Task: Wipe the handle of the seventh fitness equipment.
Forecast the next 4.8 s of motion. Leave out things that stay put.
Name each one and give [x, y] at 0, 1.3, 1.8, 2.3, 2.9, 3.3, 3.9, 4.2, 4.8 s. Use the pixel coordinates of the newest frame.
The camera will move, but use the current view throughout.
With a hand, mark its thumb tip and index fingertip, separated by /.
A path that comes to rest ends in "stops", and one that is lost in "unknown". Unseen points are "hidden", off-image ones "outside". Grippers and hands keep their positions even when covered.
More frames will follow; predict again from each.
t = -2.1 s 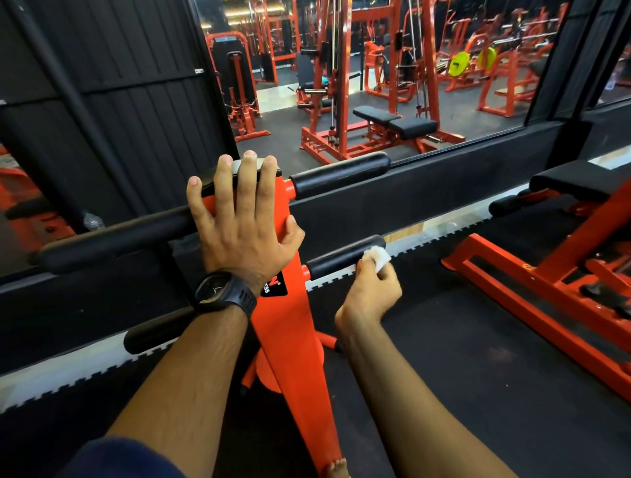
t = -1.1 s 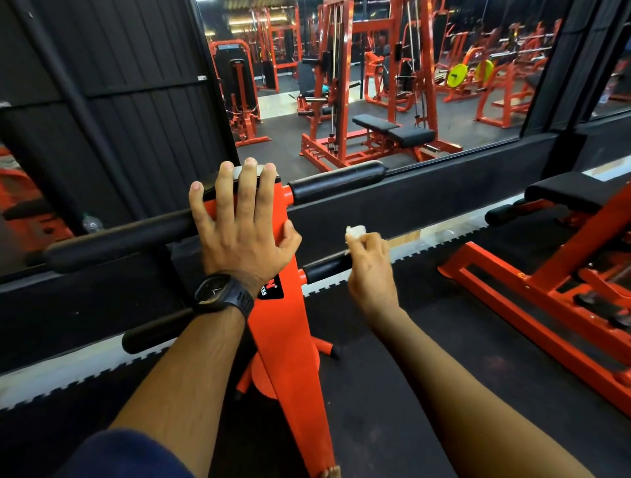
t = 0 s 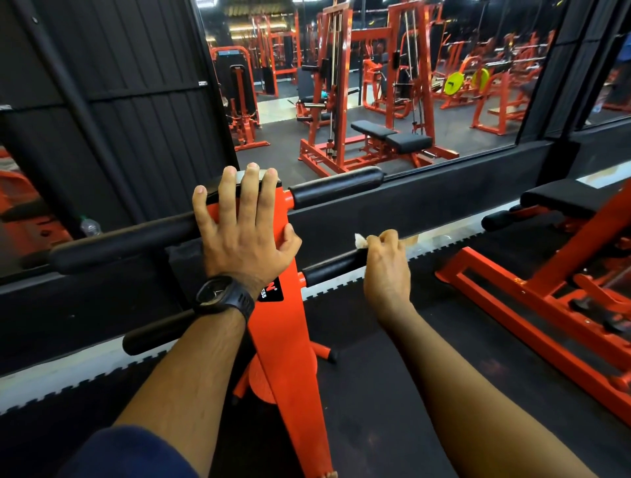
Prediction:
white tissue wipe: [361, 241] [318, 260] [363, 252] [372, 265] [311, 264] [308, 275] [319, 278] [318, 273] [315, 261]
right hand: [379, 264]/[371, 248] [335, 268]/[327, 255] [362, 260]/[362, 257] [362, 269]/[356, 273] [316, 274]/[312, 266] [319, 283]/[316, 251] [323, 278]/[317, 260] [322, 279]/[317, 270] [324, 279]/[318, 271]

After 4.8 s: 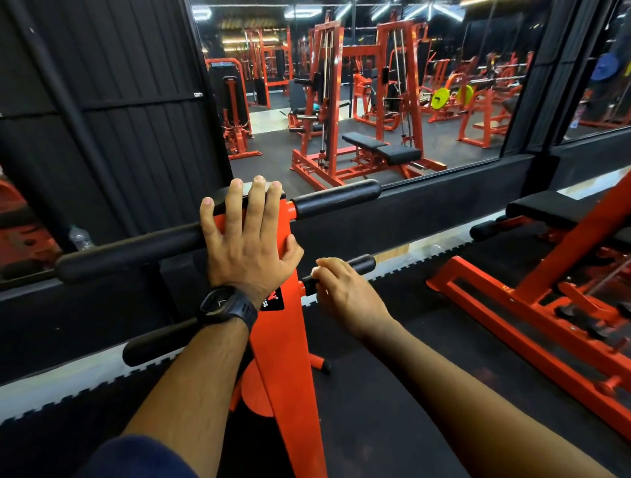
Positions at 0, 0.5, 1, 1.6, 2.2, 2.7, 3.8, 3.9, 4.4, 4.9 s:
white tissue wipe: [315, 271] [323, 267] [329, 263] [348, 253] [339, 262] [369, 265] [310, 298] [298, 296] [199, 300] [162, 320]
left hand: [282, 231]/[265, 180] [283, 231]/[266, 180] [283, 231]/[266, 180] [283, 231]/[266, 181] [282, 229]/[265, 179] [283, 232]/[267, 181] [271, 254]/[266, 194] [251, 274]/[252, 215] [161, 366]/[133, 318] [147, 361]/[127, 329]
right hand: [324, 288]/[318, 280] [327, 286]/[320, 275] [343, 284]/[328, 262] [361, 278]/[350, 254] [354, 278]/[353, 250] [376, 272]/[371, 260] [304, 293]/[298, 308] [289, 300]/[286, 300] [212, 339]/[205, 319] [186, 345]/[173, 330]

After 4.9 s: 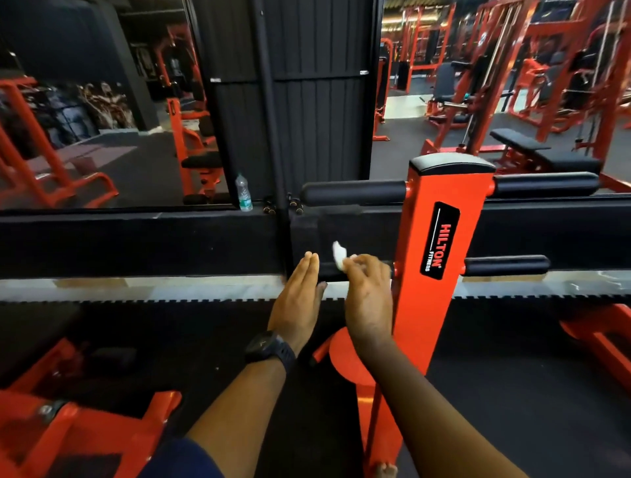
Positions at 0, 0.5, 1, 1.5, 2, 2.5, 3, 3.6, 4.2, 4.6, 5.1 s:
white tissue wipe: [339, 254] [338, 258] [337, 261] [329, 261] [340, 260] [368, 269] [329, 266] [326, 260] [316, 272] [370, 278] [352, 271]
right hand: [352, 280]/[345, 265] [328, 280]/[323, 270] [349, 269]/[343, 262] [350, 292]/[343, 274] [346, 275]/[353, 271] [381, 291]/[374, 264] [343, 284]/[338, 264] [337, 270]/[336, 266] [317, 281]/[315, 281] [364, 276]/[370, 279] [354, 275]/[357, 276]

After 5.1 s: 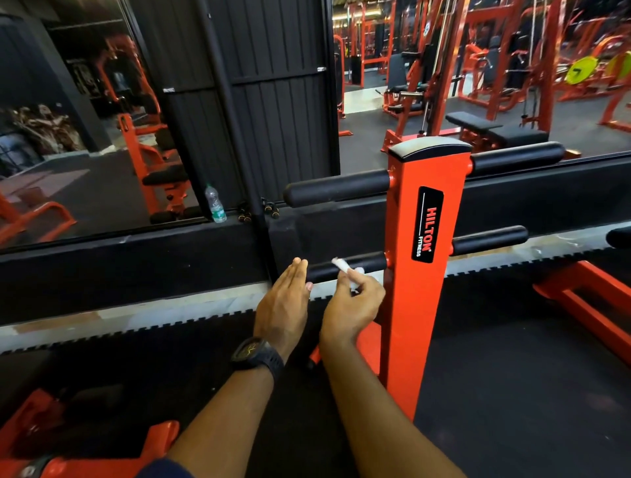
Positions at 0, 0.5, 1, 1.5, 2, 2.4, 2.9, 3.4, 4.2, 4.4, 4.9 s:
white tissue wipe: [345, 268] [357, 256] [316, 279] [322, 258] [329, 264] [335, 269] [337, 265] [338, 250] [366, 248] [373, 247] [363, 267]
right hand: [347, 272]/[350, 272] [362, 265]/[363, 260] [336, 279]/[322, 273] [333, 255]/[326, 254] [309, 272]/[300, 263] [349, 272]/[338, 267] [351, 267]/[341, 254] [347, 261]/[344, 252] [340, 261]/[327, 257] [356, 281]/[341, 265] [358, 269]/[362, 264]

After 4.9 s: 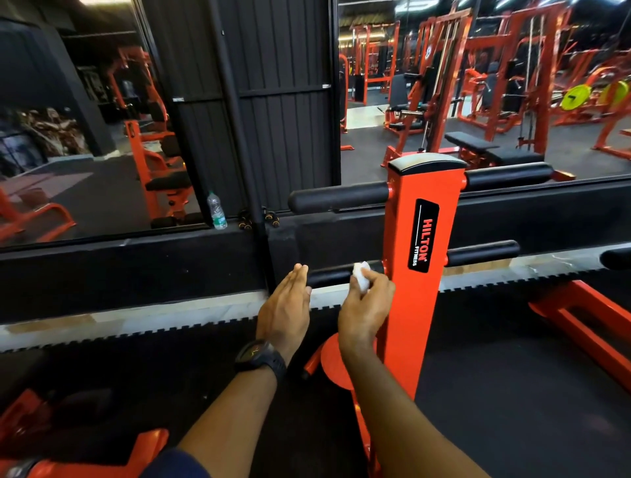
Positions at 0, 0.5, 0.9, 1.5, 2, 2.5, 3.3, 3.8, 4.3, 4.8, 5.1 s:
white tissue wipe: [361, 274] [337, 282] [353, 294] [367, 277] [361, 265] [361, 257] [362, 244] [326, 233] [329, 178] [366, 170] [367, 177]
left hand: [307, 286]/[301, 263] [305, 284]/[300, 259] [304, 284]/[301, 258] [304, 286]/[300, 262] [305, 287]/[301, 263] [303, 285]/[297, 260] [308, 288]/[300, 265] [308, 279]/[303, 258] [297, 220]/[286, 189] [296, 214]/[286, 186] [297, 214]/[286, 187]
right hand: [356, 276]/[360, 270] [338, 282]/[342, 285] [340, 292]/[350, 293] [359, 274]/[366, 275] [360, 269]/[359, 264] [337, 266]/[319, 262] [356, 276]/[344, 266] [324, 234]/[326, 223] [311, 220]/[305, 198] [350, 215]/[344, 177] [378, 197]/[374, 180]

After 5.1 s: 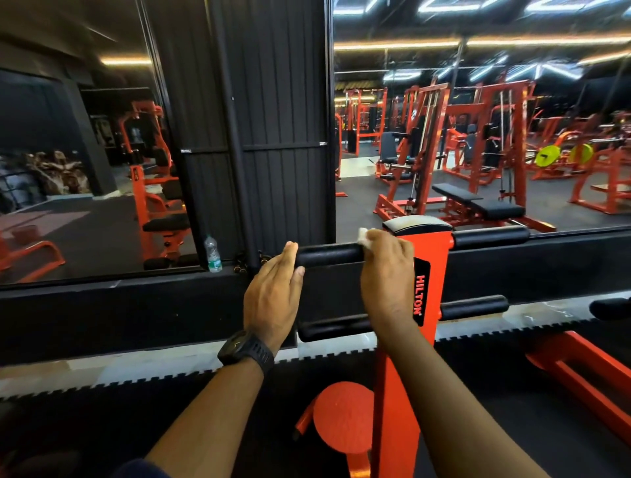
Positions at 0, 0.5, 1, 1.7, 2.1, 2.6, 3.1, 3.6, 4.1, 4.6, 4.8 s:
white tissue wipe: [364, 237] [341, 255] [328, 269] [310, 245] [308, 241] [323, 224] [357, 218] [369, 214] [350, 230] [363, 261] [338, 264]
right hand: [375, 255]/[370, 240] [340, 274]/[333, 268] [318, 267]/[323, 275] [298, 273]/[293, 270] [311, 249]/[306, 234] [321, 253]/[313, 240] [345, 247]/[334, 238] [372, 241]/[363, 224] [353, 271]/[344, 251] [360, 267]/[364, 264] [329, 261]/[334, 266]

